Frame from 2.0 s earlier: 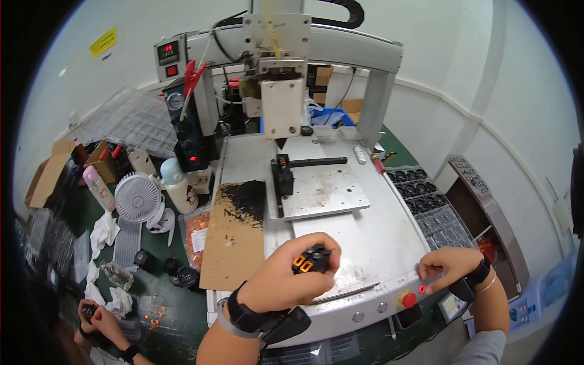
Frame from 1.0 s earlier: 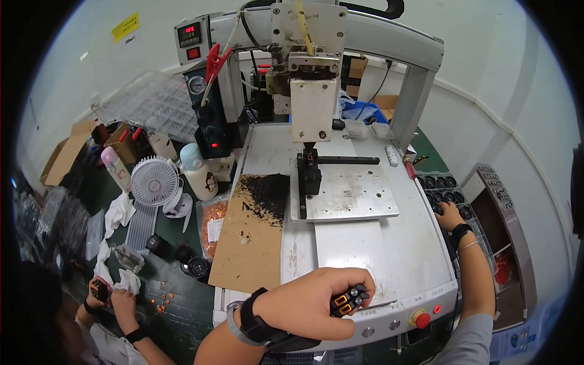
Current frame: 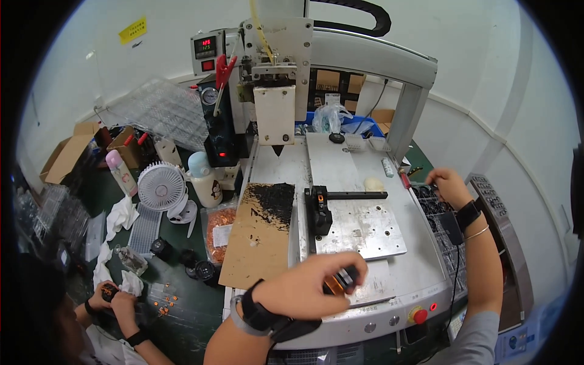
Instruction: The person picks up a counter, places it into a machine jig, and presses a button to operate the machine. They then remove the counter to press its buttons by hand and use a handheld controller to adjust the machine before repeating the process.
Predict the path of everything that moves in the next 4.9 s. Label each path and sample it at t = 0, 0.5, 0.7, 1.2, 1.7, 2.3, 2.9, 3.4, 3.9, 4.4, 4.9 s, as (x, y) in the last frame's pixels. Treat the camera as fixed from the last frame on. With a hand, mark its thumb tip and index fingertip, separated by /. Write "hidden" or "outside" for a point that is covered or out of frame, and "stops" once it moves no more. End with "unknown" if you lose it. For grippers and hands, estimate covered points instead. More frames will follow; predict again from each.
stack of black counters with orange buttons: (339, 282) (303, 205) (302, 203) (287, 195) (293, 212) (293, 217) (260, 207) (266, 207) (266, 207) (273, 207) (283, 220)
black counter with orange button: (321, 210) (321, 210) (321, 210) (316, 209) (309, 207) (310, 213) (273, 200) (279, 199) (278, 199) hidden hidden
black counter with orange button: (433, 185) (332, 180) (329, 178) (303, 163) hidden hidden (320, 209) (322, 213) (319, 212) (319, 194) (319, 194)
left hand: (351, 302)/(360, 282) (327, 223)/(313, 200) (327, 221)/(313, 195) (320, 200)/(302, 177) (331, 225)/(309, 189) (332, 227)/(311, 195) (292, 205)/(276, 184) (296, 204)/(280, 185) (298, 204)/(280, 184) (300, 207)/(285, 189) (311, 227)/(293, 191)
right hand: (436, 185)/(430, 186) (320, 198)/(336, 201) (319, 197)/(336, 199) (300, 183)/(318, 181) (330, 184)/(335, 180) (316, 195)/(330, 192) (320, 188)/(330, 172) (324, 187)/(329, 184) (332, 211)/(329, 204) (434, 289)/(441, 273) (449, 259)/(457, 255)

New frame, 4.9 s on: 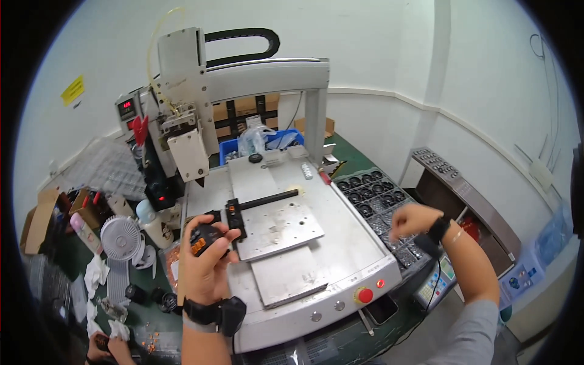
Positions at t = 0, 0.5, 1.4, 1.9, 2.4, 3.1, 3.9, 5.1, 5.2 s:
stack of black counters with orange buttons: (204, 240) (224, 245) (240, 239) (244, 232) (250, 249) (212, 226) (207, 229) stops
black counter with orange button: (235, 218) (235, 218) (235, 218) (235, 218) (236, 226) (212, 223) (206, 225) (210, 227) (211, 227)
black counter with orange button: hidden (370, 210) (333, 203) (259, 192) (252, 194) (240, 196) hidden (235, 219) (235, 219)
left hand: (225, 240)/(209, 215) (253, 251)/(234, 227) (254, 247)/(242, 230) (252, 247)/(242, 219) (256, 261)/(248, 229) (235, 229)/(215, 206) (233, 230)/(210, 206) (231, 231)/(211, 213) (229, 232)/(209, 214)
right hand: (393, 237)/(403, 231) (372, 218)/(374, 209) (338, 195)/(329, 204) (259, 202)/(266, 202) (240, 206)/(254, 199) (246, 190)/(240, 178) (246, 215)/(253, 212) (385, 285)/(401, 260) (384, 274)/(400, 256)

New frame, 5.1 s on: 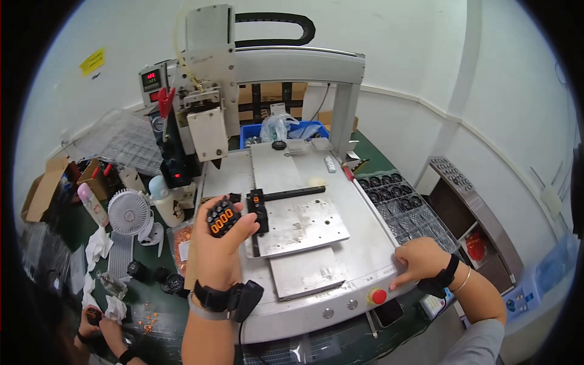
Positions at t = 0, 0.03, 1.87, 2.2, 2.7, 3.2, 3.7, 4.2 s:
stack of black counters with orange buttons: (222, 218) (222, 218) (272, 235) (280, 251) (264, 235) (236, 216) (211, 213) (207, 209)
black counter with orange button: (258, 210) (258, 210) (258, 210) (258, 210) (269, 233) (245, 208) (218, 204) (213, 198)
black counter with orange button: hidden hidden (305, 187) (288, 185) (258, 181) (268, 189) (268, 206) (268, 219)
left hand: (249, 218)/(229, 198) (247, 219)/(227, 199) (287, 247)/(266, 221) (289, 264)/(274, 235) (284, 247)/(259, 219) (258, 221)/(241, 202) (231, 211)/(219, 198) (225, 205)/(217, 195)
right hand: (393, 288)/(411, 265) (394, 277)/(410, 261) (305, 185)/(304, 189) (259, 204)/(279, 204) (265, 173)/(281, 171) (272, 186)/(262, 172) (262, 201)/(266, 198) (244, 200)/(249, 184)

